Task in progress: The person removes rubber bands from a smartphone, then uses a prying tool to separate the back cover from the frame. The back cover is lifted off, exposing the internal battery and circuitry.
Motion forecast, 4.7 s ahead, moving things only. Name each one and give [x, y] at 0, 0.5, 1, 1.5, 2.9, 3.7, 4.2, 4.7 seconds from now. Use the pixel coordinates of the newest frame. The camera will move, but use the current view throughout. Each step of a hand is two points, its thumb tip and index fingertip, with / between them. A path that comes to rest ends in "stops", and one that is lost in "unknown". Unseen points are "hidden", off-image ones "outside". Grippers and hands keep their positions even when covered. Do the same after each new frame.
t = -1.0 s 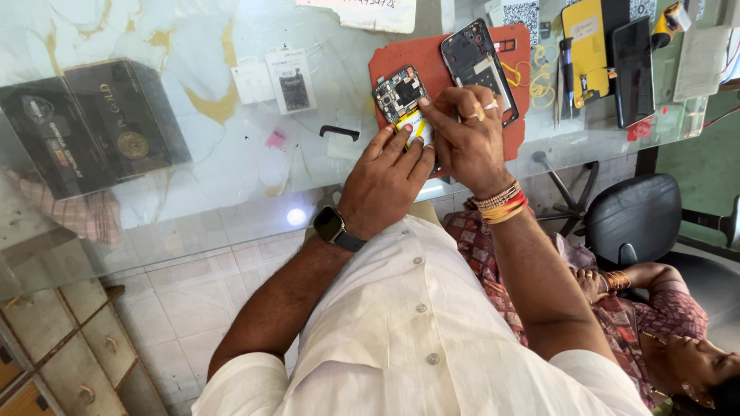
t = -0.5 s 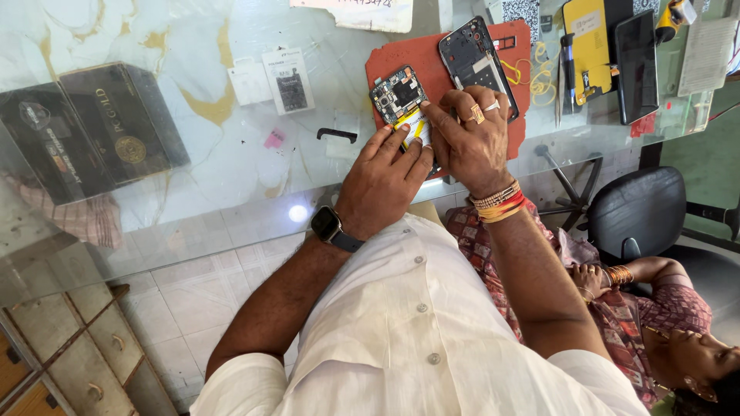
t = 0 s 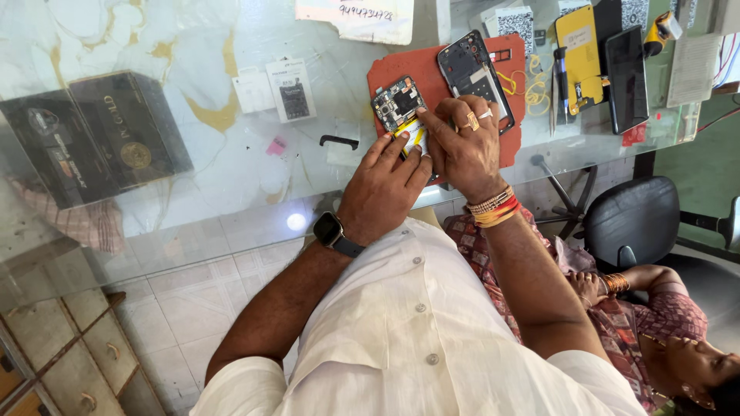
left hand: [420, 177]/[425, 156] [418, 177]/[427, 153] [412, 174]/[426, 150] [454, 220]/[458, 203] [280, 162]/[270, 162] [276, 211]/[260, 206] [314, 188]/[288, 166] [408, 273]/[390, 276]
right hand: [429, 134]/[420, 111] [465, 138]/[473, 113] [457, 179]/[466, 152] [465, 166]/[471, 135] [435, 182]/[434, 158] [455, 220]/[447, 222] [505, 231]/[503, 236] [499, 239]/[501, 244]

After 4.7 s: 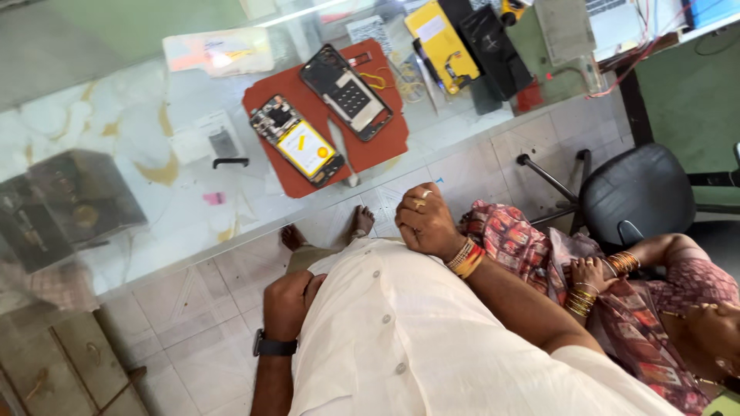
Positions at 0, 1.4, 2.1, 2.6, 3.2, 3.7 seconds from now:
yellow glue tube with black cap: [515, 8] hidden [509, 1] outside [382, 130] [347, 178]
left hand: [324, 274]/[310, 282] [276, 167]/[278, 136] [296, 160]/[295, 126] [360, 142]/[344, 118] [374, 137]/[379, 126] [322, 181]/[322, 168]
right hand: [404, 221]/[403, 224] [321, 163]/[325, 148] [530, 7]/outside outside [383, 146]/[389, 132] [321, 196]/[328, 185]

